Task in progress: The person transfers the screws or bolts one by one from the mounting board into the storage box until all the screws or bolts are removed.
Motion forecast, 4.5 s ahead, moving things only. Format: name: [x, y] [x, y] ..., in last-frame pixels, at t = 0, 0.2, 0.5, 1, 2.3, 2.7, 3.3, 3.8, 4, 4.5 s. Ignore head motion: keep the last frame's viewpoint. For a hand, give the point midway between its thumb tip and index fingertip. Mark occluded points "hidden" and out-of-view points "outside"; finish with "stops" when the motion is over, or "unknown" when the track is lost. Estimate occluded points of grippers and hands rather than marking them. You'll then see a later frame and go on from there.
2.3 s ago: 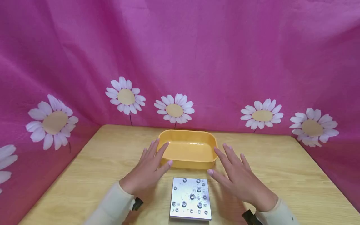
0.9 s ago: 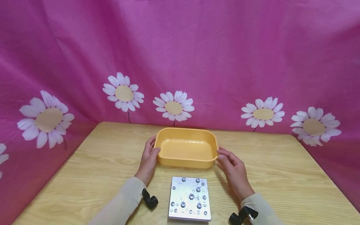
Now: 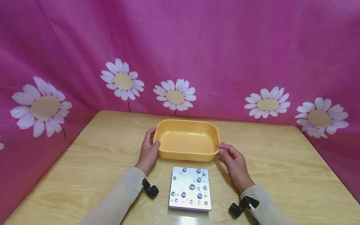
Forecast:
right hand: [219, 145] [219, 145] [220, 147] [220, 149] [209, 167] [205, 173] stops

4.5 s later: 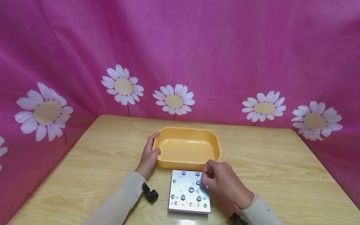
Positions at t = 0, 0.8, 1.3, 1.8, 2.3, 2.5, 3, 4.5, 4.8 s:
small silver screw: [203, 175] [203, 173] [198, 166] [190, 158] [192, 154] [192, 155] hidden hidden hidden
right hand: [205, 174] [206, 171] [201, 164] [194, 153] [195, 152] [195, 152] [194, 153] [194, 149] [198, 152]

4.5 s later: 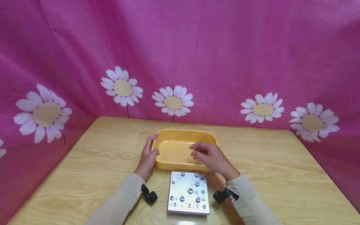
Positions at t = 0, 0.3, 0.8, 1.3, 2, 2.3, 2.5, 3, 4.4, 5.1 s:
right hand: [193, 150] [197, 153] [204, 174] [204, 186] stops

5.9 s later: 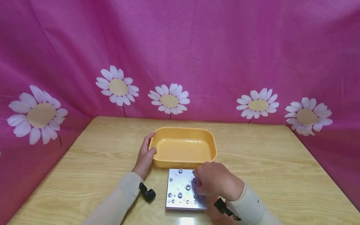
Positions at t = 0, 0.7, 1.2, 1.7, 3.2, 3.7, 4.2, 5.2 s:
long silver screw: hidden hidden hidden hidden [188, 146] [190, 147] [189, 149] [181, 153]
right hand: [201, 185] [201, 184] [201, 182] [201, 180] [191, 144] [191, 147] stops

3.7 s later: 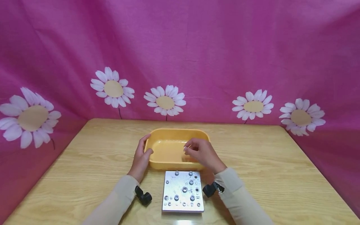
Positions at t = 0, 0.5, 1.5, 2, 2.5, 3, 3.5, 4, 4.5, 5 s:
long silver screw: [186, 149] [185, 151] [177, 155] stops
right hand: [187, 148] [186, 150] [188, 148] [192, 156] [194, 171] [189, 180] [188, 187] stops

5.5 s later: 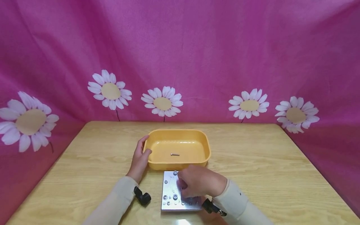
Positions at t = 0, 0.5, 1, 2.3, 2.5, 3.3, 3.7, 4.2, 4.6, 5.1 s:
thick silver socket bolt: [183, 187] [183, 187] [183, 186] [184, 182] [183, 180] [180, 172] [180, 166] [182, 156] [183, 151] [185, 151]
right hand: [186, 188] [186, 187] [185, 186] [184, 182] [183, 180] [182, 172] [183, 166] [185, 156] [186, 151] [188, 151]

